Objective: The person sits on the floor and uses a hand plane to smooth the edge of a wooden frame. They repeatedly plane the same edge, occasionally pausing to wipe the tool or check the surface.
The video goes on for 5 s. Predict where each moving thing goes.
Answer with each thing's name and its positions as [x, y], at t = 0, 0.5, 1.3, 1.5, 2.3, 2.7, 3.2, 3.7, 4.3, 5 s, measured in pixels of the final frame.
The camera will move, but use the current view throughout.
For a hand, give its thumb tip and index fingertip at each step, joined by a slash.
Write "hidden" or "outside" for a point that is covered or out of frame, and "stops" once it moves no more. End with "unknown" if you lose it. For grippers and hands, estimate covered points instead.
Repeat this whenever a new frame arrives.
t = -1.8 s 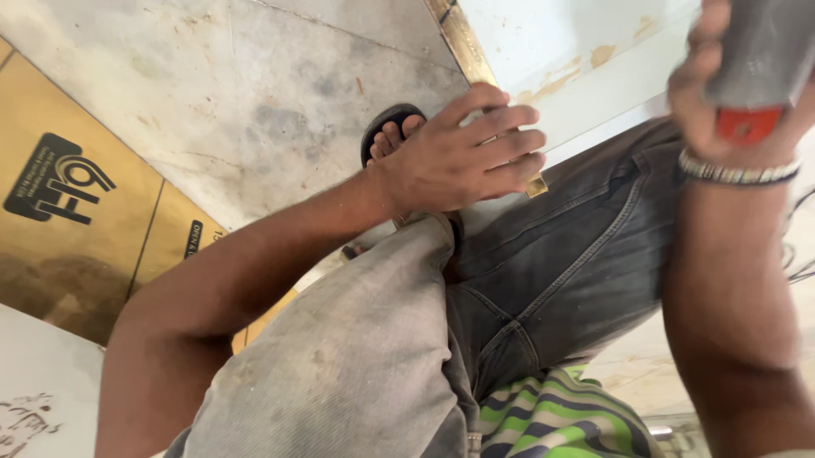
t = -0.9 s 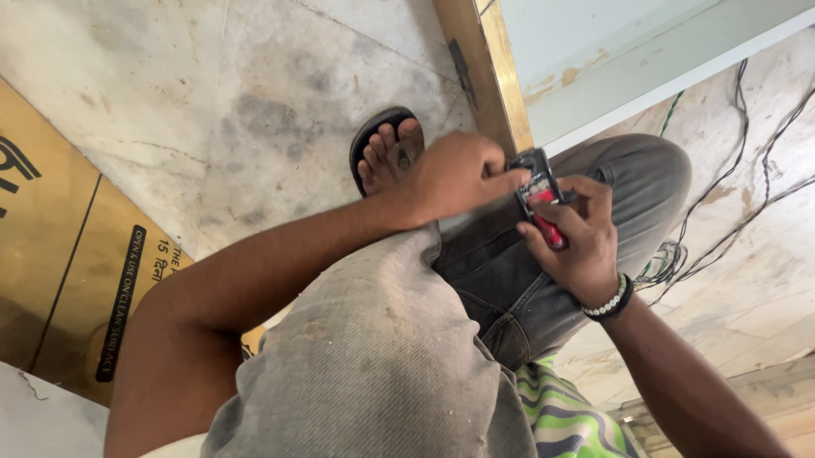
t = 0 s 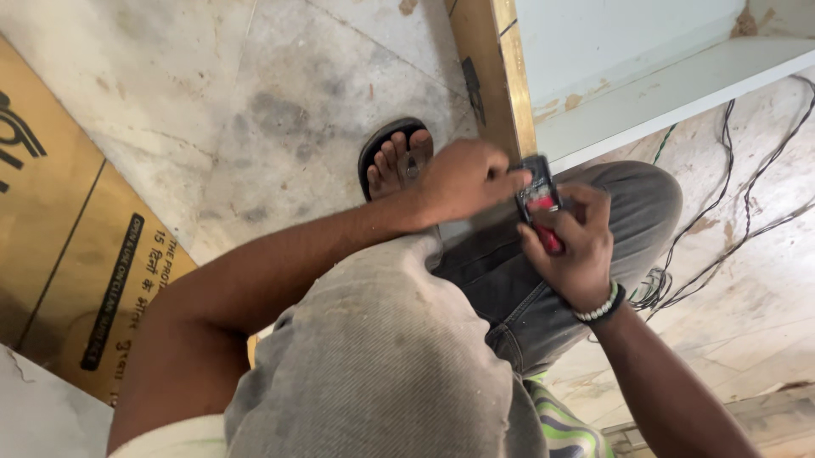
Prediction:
black and red hand plane: [539, 201] [643, 67] [537, 82] [520, 106] outside outside outside outside hidden outside
left hand: [528, 171]/[486, 181] [539, 166]/[477, 181] [473, 26]/[454, 11] [516, 66]/outside outside outside outside outside outside outside
right hand: [519, 217]/[535, 200] [670, 65]/[642, 50] [516, 130]/[536, 91] [507, 156]/[518, 118] outside outside outside outside unknown

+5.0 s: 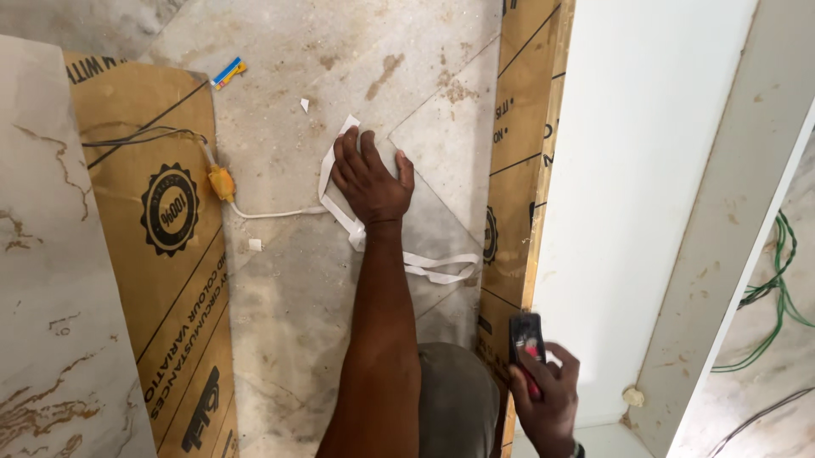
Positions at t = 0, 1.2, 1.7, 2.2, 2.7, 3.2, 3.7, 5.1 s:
black and red hand plane: [527, 355] [542, 202] [538, 166] outside [524, 352] [537, 166] hidden [560, 87]
right hand: [513, 364]/[522, 348] [527, 232]/[542, 217] [526, 184]/[539, 172] outside [508, 366]/[518, 352] [526, 186]/[537, 170] unknown

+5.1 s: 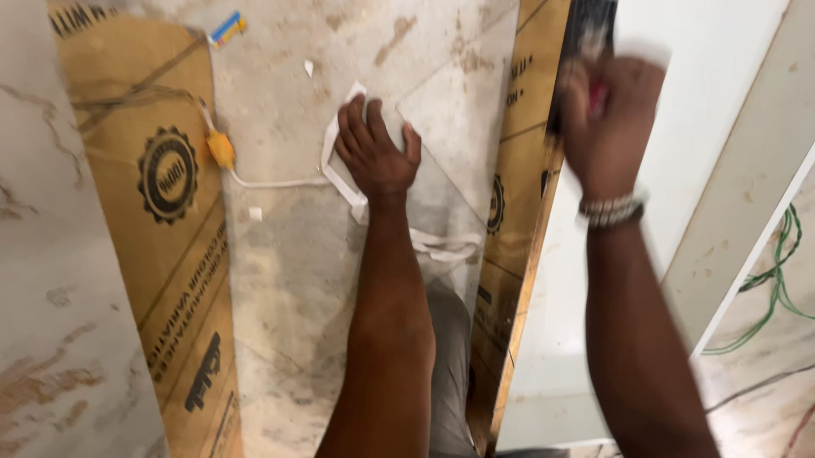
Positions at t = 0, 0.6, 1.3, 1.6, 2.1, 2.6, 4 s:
black and red hand plane: [585, 64] [533, 263] [525, 321] [522, 346] [568, 108] outside [573, 67]
right hand: [569, 81]/[588, 70] [524, 280]/[534, 266] unknown

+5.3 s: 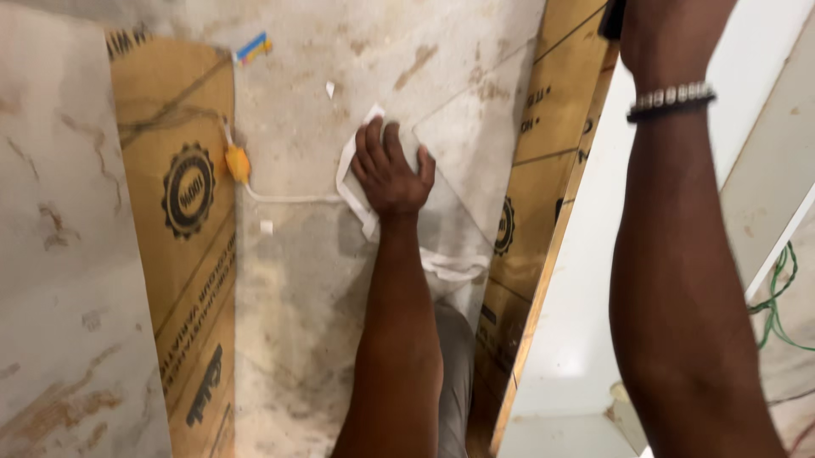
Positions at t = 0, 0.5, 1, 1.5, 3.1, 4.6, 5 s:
black and red hand plane: [613, 18] [522, 385] [557, 239] outside outside outside [618, 65]
right hand: outside [501, 387]/[513, 378] [539, 253]/[555, 243] outside outside outside [605, 100]/[627, 92]

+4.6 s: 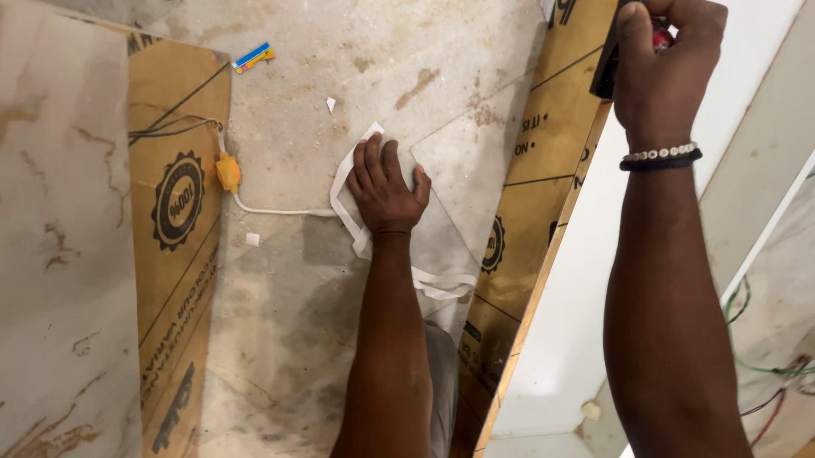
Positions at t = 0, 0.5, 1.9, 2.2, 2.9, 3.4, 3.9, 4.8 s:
black and red hand plane: [627, 42] [611, 109] hidden [529, 325] [574, 178] [610, 34] [499, 417] [742, 195]
right hand: [635, 34]/[645, 37] [598, 140]/[617, 135] unknown

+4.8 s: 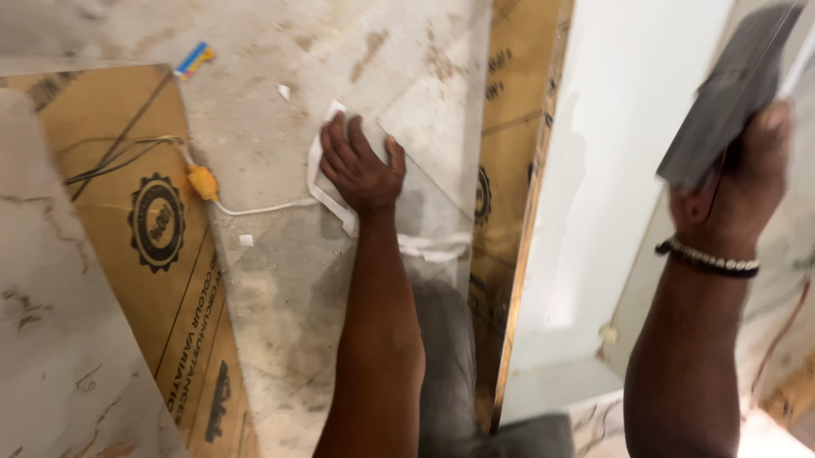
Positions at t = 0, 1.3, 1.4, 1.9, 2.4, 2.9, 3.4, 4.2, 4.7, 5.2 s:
black and red hand plane: [726, 102] [781, 429] [774, 413] [746, 356] [671, 265] [657, 275] [665, 329] [653, 315] [654, 344] [562, 369]
left hand: [387, 135]/[354, 117] [371, 300]/[303, 267] [380, 309]/[305, 270] [384, 318]/[312, 276] [463, 342]/[487, 289] [476, 325]/[479, 325] [518, 326]/[528, 324] [535, 335]/[572, 337] [538, 282]/[564, 275] [467, 151]/[437, 114]
right hand: [763, 124]/[716, 112] [786, 386]/[780, 368] [778, 379]/[772, 363] [769, 330]/[760, 314] [687, 259]/[672, 253] [654, 275]/[657, 265] [658, 329]/[665, 317] [664, 313]/[652, 297] [673, 361]/[650, 320] [557, 389]/[565, 370]

